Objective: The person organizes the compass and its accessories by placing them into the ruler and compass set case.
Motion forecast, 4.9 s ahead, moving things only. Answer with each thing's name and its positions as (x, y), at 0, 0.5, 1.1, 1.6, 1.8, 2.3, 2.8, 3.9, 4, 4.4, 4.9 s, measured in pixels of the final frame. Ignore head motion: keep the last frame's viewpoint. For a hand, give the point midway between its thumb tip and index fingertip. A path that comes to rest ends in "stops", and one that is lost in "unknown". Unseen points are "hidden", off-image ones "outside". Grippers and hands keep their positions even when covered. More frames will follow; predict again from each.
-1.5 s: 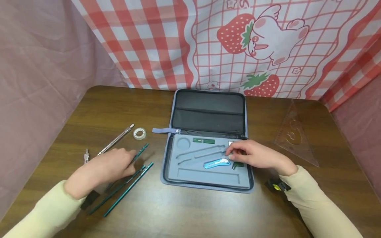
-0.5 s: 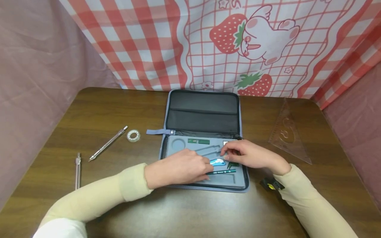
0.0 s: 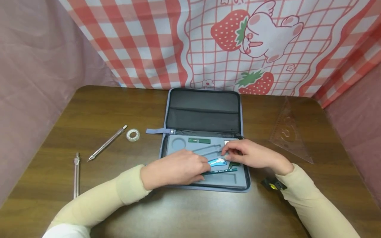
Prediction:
left hand: (207, 176) (204, 175) (195, 172) (191, 171) (191, 171) (191, 172) (191, 171) (164, 162) (155, 163) (141, 178) (144, 180)
right hand: (227, 157) (234, 160) (238, 174) (237, 176) (236, 176) (235, 175) (233, 173) stops

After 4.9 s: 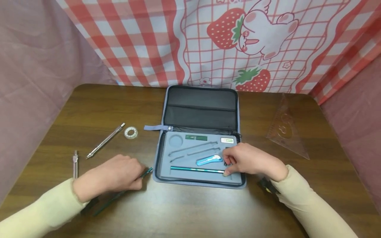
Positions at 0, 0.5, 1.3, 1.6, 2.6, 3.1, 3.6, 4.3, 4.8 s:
green pencil: (124, 192) (193, 165) (207, 162) (206, 166) (201, 168) stops
green pencil: (89, 207) (89, 207) (89, 207) (89, 207) (89, 207) (89, 207) (89, 207) (91, 190) (105, 194)
left hand: (142, 177) (184, 168) (211, 164) (206, 168) (199, 170) (196, 168) (140, 158) (113, 174) (122, 170)
right hand: (230, 169) (221, 165) (235, 160) (240, 164) (230, 173) (229, 174) (230, 172) stops

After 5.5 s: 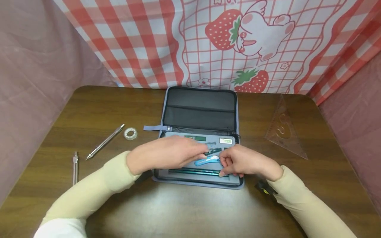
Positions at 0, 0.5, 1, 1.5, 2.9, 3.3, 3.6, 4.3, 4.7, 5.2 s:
green pencil: (208, 153) (212, 161) (210, 171) (209, 171) (203, 170) (198, 169) stops
silver metal compass: (76, 172) (76, 172) (76, 172) (76, 172) (76, 172) (76, 172) (76, 172) (73, 177) (70, 172) (110, 126)
left hand: (204, 159) (215, 165) (208, 175) (205, 177) (199, 168) (160, 140) (109, 142) (79, 164) (77, 157) (104, 124)

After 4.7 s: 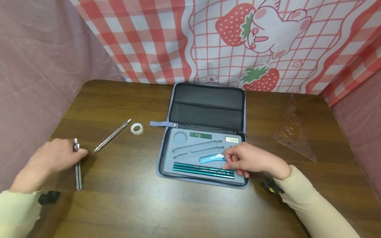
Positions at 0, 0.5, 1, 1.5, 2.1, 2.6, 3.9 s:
silver metal compass: (78, 165) (117, 122) (191, 134) (203, 141) (220, 122) (199, 141) (195, 145)
left hand: (85, 150) (111, 119) (187, 120) (201, 127) (203, 140) (190, 147) (189, 144)
right hand: (232, 167) (232, 167) (233, 166) (215, 146) (211, 130) (220, 136) (220, 140)

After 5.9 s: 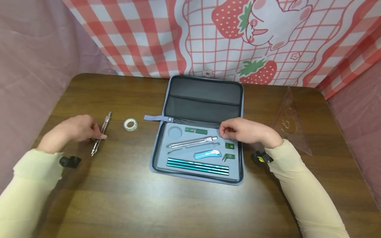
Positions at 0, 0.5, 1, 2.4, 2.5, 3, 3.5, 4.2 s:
silver metal compass: (101, 134) (102, 135) (165, 139) (196, 144) (195, 145) (191, 148) stops
left hand: (106, 137) (108, 138) (164, 141) (199, 147) (199, 147) (190, 132) (188, 132) (187, 145)
right hand: (226, 136) (226, 135) (225, 137) (218, 135) (218, 137) (216, 144) unknown

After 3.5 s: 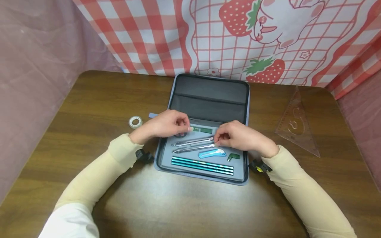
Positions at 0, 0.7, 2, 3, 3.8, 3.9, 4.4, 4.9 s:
small clear tape roll: (135, 122) (135, 122) (135, 122) (136, 124) (180, 132) stops
left hand: (193, 131) (192, 144) (194, 146) (146, 125) (187, 134) stops

